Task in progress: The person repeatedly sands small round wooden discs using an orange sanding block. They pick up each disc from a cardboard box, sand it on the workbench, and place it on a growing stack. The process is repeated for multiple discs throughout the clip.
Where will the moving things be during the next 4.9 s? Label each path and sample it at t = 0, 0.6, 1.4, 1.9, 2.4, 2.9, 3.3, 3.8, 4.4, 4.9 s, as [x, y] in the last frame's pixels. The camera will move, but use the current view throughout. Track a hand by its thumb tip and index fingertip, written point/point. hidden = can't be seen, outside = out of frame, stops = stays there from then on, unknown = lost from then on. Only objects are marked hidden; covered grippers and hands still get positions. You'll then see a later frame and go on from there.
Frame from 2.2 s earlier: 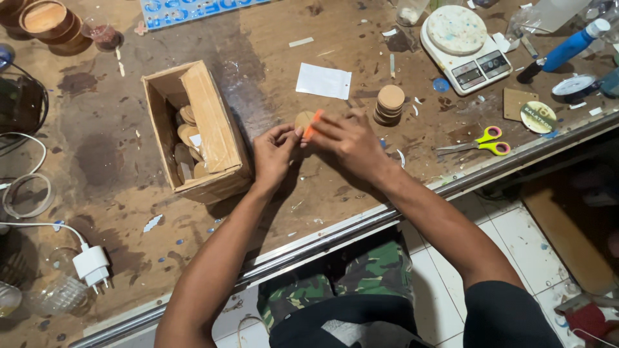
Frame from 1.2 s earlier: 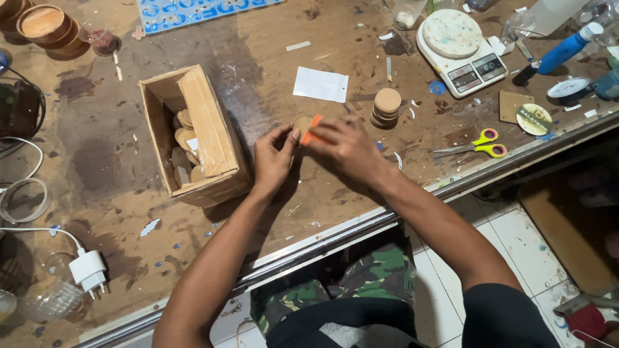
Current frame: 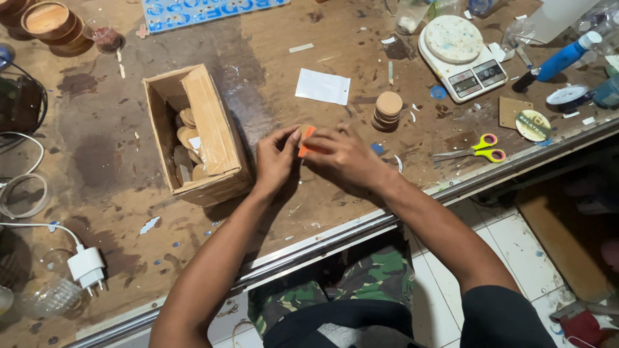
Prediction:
orange sanding block: [308, 142] [319, 126] [311, 138] [308, 143] [318, 129] [306, 149] [304, 152] [316, 132] [305, 150] [320, 127]
right hand: [307, 160]/[304, 154] [317, 147]/[310, 140] [313, 155]/[309, 148] [310, 161]/[307, 160] [317, 151]/[313, 142] [309, 163]/[307, 159] [311, 163]/[305, 162] [314, 157]/[307, 153] [312, 165]/[304, 163] [318, 149]/[310, 142]

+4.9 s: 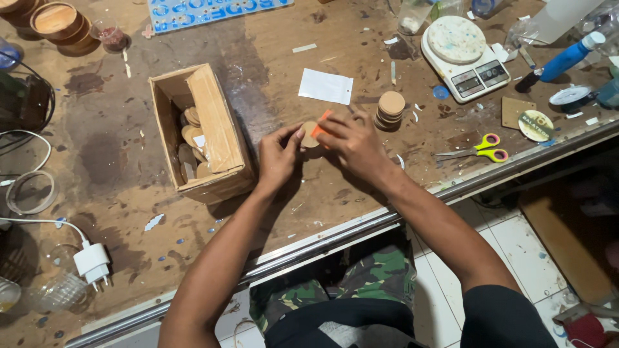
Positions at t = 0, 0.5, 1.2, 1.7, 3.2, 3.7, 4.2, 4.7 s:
orange sanding block: [322, 125] [313, 137] [333, 121] [327, 144] [332, 142] [321, 142] stops
round wooden disc: [309, 134] [308, 132] [306, 131] [308, 131] hidden [392, 100] stops
left hand: [303, 130]/[304, 122] [301, 128]/[302, 120] [298, 128]/[298, 121] [300, 130]/[300, 120] [324, 153]/[323, 136] [323, 170]/[329, 153] [186, 155]/[193, 140] [191, 131]/[195, 128]
right hand: [320, 147]/[312, 140] [318, 152]/[310, 146] [332, 135]/[325, 126] [334, 138]/[326, 128] [362, 108]/[374, 88] [323, 164]/[320, 143] [330, 152]/[321, 143] [331, 153]/[321, 142]

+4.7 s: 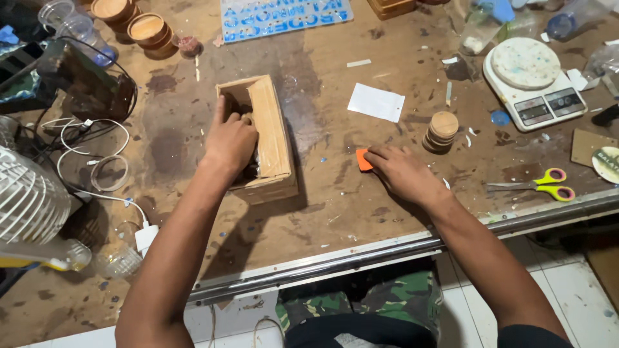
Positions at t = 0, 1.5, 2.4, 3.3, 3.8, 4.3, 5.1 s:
orange sanding block: [367, 159] [366, 158] [386, 142] [358, 155] [363, 149] [373, 144] [364, 152]
round wooden disc: hidden [256, 125] [371, 152] [350, 141] stops
left hand: [245, 135]/[248, 133] [247, 133]/[249, 128] [366, 157]/[367, 148] [347, 143]/[349, 144] stops
right hand: [374, 169]/[365, 157] [372, 168]/[363, 156] [388, 151]/[384, 140] [360, 166]/[355, 159] [357, 166]/[354, 157] [365, 157]/[360, 147] [360, 164]/[356, 151]

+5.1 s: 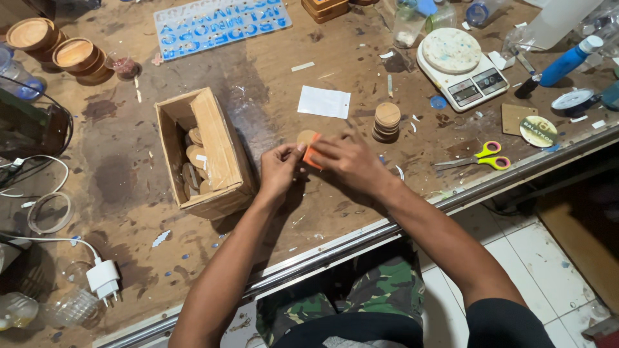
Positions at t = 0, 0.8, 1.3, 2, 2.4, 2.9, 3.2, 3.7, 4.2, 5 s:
orange sanding block: [314, 152] [309, 156] [314, 151] [308, 155] [311, 151] [321, 141] [321, 140] [307, 157] [317, 141] [310, 151]

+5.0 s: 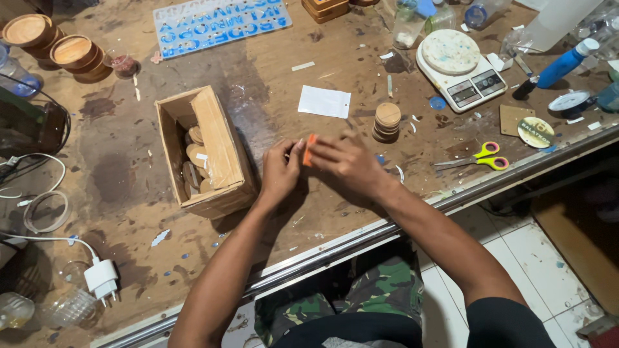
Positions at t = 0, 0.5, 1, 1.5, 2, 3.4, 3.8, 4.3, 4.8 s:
orange sanding block: [310, 150] [316, 144] [312, 149] [313, 146] [321, 142] [314, 150] [312, 149] [321, 141] [314, 149]
right hand: [313, 162]/[306, 155] [315, 165]/[306, 157] [311, 164]/[304, 153] [314, 169]/[306, 161] [322, 157]/[315, 144] [318, 164]/[309, 155] stops

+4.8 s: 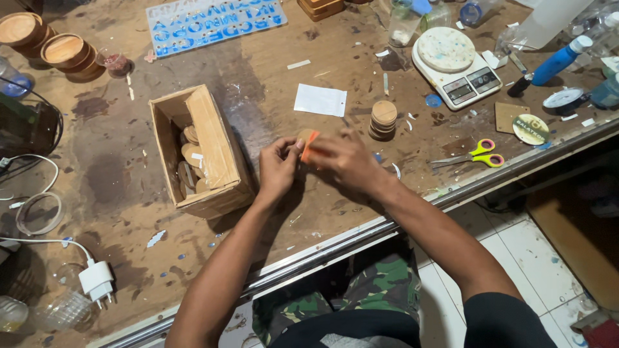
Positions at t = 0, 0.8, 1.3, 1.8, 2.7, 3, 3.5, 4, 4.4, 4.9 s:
right hand: [314, 158]/[307, 151] [314, 173]/[306, 162] [319, 159]/[306, 150] [311, 171]/[301, 163] [312, 168]/[304, 157] [313, 166]/[305, 156] [315, 167]/[306, 158] [315, 164]/[305, 155] [310, 171]/[302, 162] [319, 156]/[309, 147]

